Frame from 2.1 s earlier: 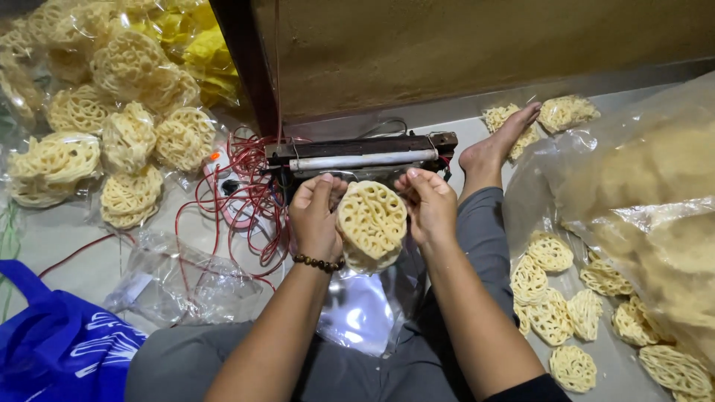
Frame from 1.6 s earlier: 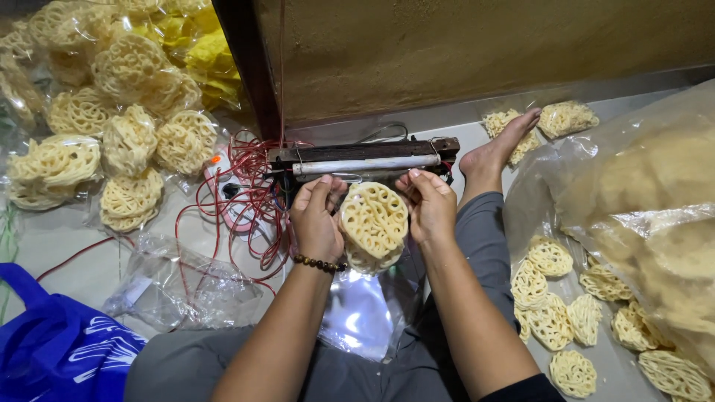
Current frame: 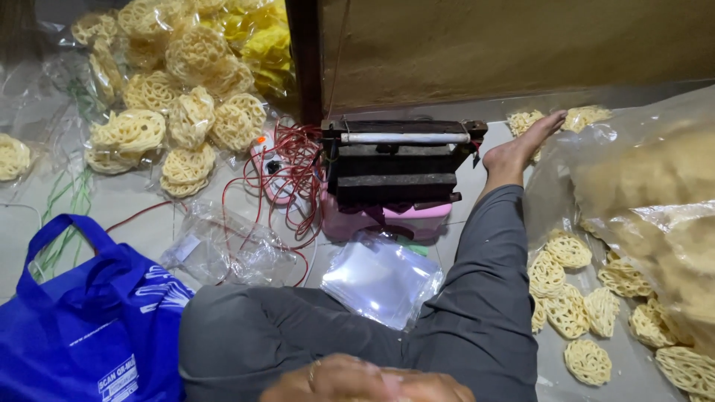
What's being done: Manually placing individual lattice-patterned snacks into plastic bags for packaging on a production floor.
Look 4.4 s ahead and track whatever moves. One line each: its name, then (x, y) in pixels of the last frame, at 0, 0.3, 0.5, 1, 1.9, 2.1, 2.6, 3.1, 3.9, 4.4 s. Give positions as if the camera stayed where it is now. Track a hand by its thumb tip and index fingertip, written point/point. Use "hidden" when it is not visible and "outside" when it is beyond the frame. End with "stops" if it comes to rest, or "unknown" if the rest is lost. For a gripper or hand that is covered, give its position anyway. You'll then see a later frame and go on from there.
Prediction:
clear packet of lattice crackers: hidden (388, 392) (367, 354) hidden hidden hidden hidden hidden (142, 101) (142, 101)
small clear plastic bag: hidden hidden hidden hidden (377, 278) (382, 279) (367, 292) (354, 284) (399, 323) (399, 324)
pair of round lattice crackers: hidden hidden hidden hidden (633, 316) (652, 339) (571, 303) (569, 330) (421, 306) (425, 300)
right hand: outside/(452, 360) (551, 167)/(542, 119) (565, 176)/(546, 123) (467, 280)/(469, 254) (647, 331)/(645, 326) (657, 351)/(675, 353) (578, 312)/(605, 306) (581, 341)/(578, 346) (443, 324)/(444, 307) (458, 329)/(439, 310)

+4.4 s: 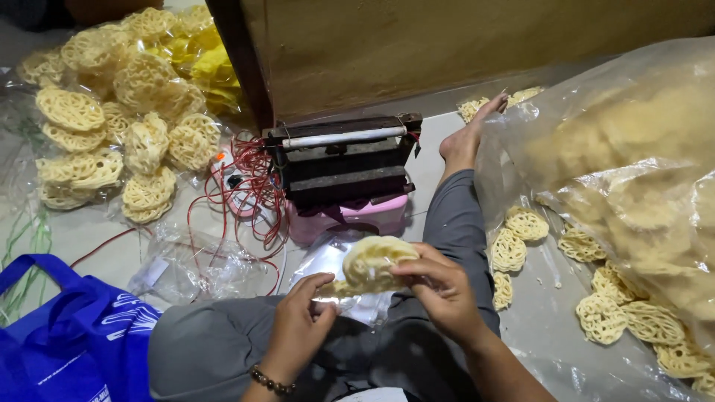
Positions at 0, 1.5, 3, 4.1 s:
small clear plastic bag: (355, 297) (372, 333) (361, 267) (357, 192)
pair of round lattice crackers: (372, 268) (372, 327) (362, 260) (357, 193)
left hand: (330, 309)/(333, 279) (369, 332)/(359, 283) (322, 262)/(325, 249) (311, 151)/(313, 153)
right hand: (406, 291)/(384, 274) (412, 296)/(405, 285) (411, 271)/(402, 262) (393, 141)/(392, 144)

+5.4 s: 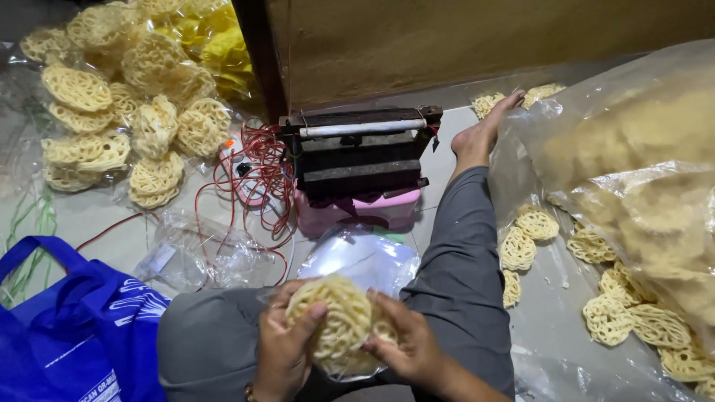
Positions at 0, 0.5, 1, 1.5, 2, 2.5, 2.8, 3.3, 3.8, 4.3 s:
small clear plastic bag: (337, 326) (223, 113) hidden hidden hidden hidden hidden hidden hidden hidden
pair of round lattice crackers: (337, 324) (224, 108) hidden hidden hidden hidden hidden hidden hidden hidden
small clear plastic bag: hidden hidden (357, 261) (357, 261) (372, 267) (398, 313) (391, 335) (345, 331) (355, 330) (356, 311)
pair of round lattice crackers: (536, 223) (536, 223) (536, 223) (540, 214) (529, 241) (512, 312) (454, 326) (443, 280) (424, 310) (390, 305)
left hand: (323, 308)/(320, 284) (241, 318)/(231, 289) (385, 279)/(373, 250) (373, 268)/(367, 246) (371, 254)/(372, 249) (415, 283)/(422, 286) (373, 282)/(407, 280) (347, 280)/(353, 276) (344, 305)/(352, 299) (338, 296)/(348, 262)
right hand: (370, 342)/(368, 293) (354, 249)/(340, 183) (525, 238)/(527, 226) (534, 226)/(553, 207) (534, 243)/(530, 245) (548, 312)/(519, 300) (482, 328)/(461, 322) (485, 299)/(465, 264) (455, 332)/(445, 294) (426, 346)/(399, 310)

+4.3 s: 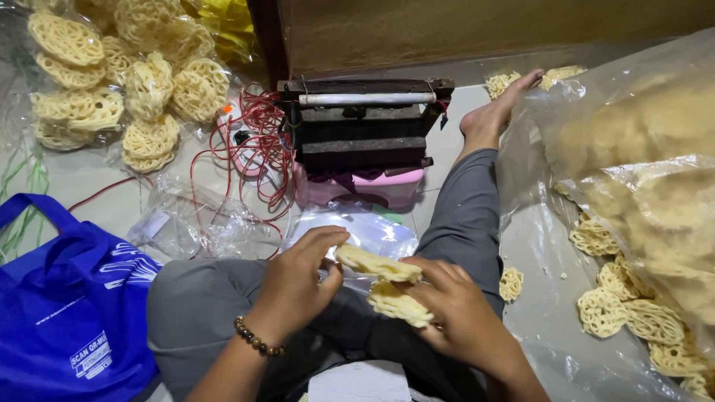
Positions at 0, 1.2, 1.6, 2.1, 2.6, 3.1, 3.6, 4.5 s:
small clear plastic bag: (352, 286) (370, 311) (375, 296) (378, 304) (380, 327) (380, 302) (374, 294) (398, 196)
pair of round lattice crackers: (388, 283) (384, 296) (379, 284) (379, 298) (381, 328) (379, 307) (374, 297) (398, 196)
left hand: (334, 271)/(346, 236) (363, 321)/(358, 260) (371, 288)/(369, 273) (378, 278)/(381, 261) (377, 303)/(384, 274) (346, 266)/(368, 264) (340, 260)/(348, 260) (355, 185)/(359, 185)
right hand: (421, 325)/(396, 287) (406, 279)/(392, 257) (414, 259)/(403, 243) (412, 281)/(407, 275) (424, 294)/(432, 280) (440, 274)/(438, 272) (439, 269)/(445, 272) (438, 179)/(435, 178)

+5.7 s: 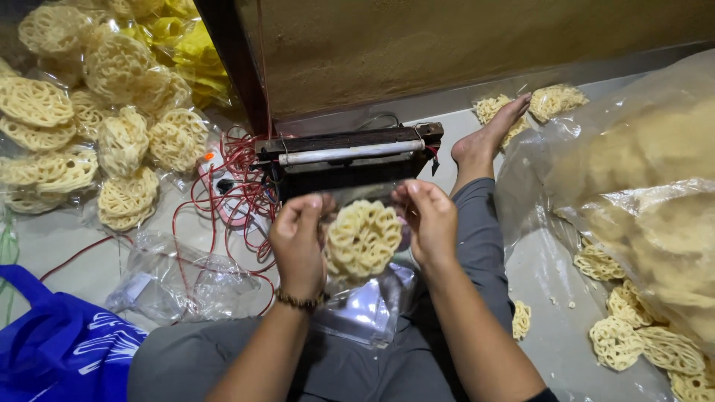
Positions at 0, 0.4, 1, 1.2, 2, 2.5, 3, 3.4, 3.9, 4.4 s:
small clear plastic bag: (363, 232) (354, 329) (370, 359) (378, 385) (252, 284) hidden hidden hidden hidden hidden
pair of round lattice crackers: (362, 238) (353, 334) (371, 358) (378, 382) (253, 288) hidden hidden hidden hidden hidden
large clear sack of crackers: (639, 201) (639, 201) (639, 201) (639, 201) (639, 201) (639, 201) outside outside (705, 245) (676, 211)
heap of loose lattice crackers: hidden hidden (640, 333) (640, 333) (640, 333) (640, 333) (662, 303) (656, 287) (629, 244) (602, 219)
left hand: (318, 199)/(323, 201) (323, 300)/(325, 294) (302, 326)/(309, 318) (371, 375)/(351, 313) (194, 375)/(165, 349) (353, 333)/(348, 298) (368, 300)/(362, 274) (363, 297)/(357, 271) (359, 311)/(359, 277) (368, 342)/(371, 336)
right hand: (411, 186)/(410, 182) (390, 294)/(382, 273) (418, 351)/(407, 308) (395, 387)/(392, 336) (314, 305)/(304, 269) (542, 286)/(544, 274) outside (669, 262)/(687, 257) (663, 195)/(701, 168) (596, 190)/(619, 177)

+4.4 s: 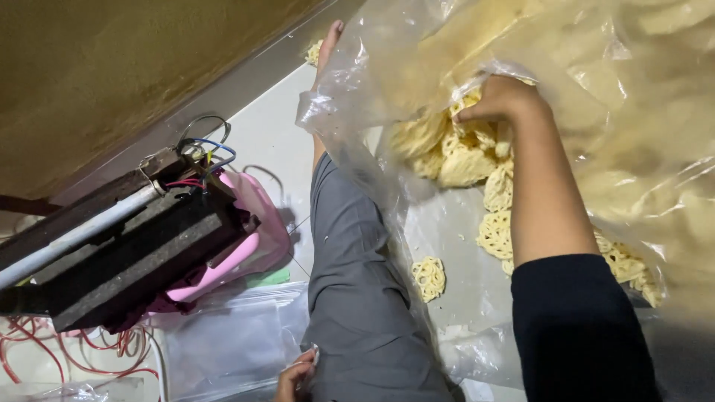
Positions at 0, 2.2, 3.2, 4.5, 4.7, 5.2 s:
large clear sack of crackers: (542, 112) (543, 124) (598, 181) (598, 181) (594, 166) (573, 159)
heap of loose lattice crackers: (469, 156) (504, 209) (508, 250) (493, 253) (504, 246) (493, 249)
right hand: (459, 118)/(480, 91) (402, 136)/(411, 105) (455, 237)/(460, 213) (435, 312)/(448, 337) (380, 139)/(395, 99) (401, 165)/(400, 156)

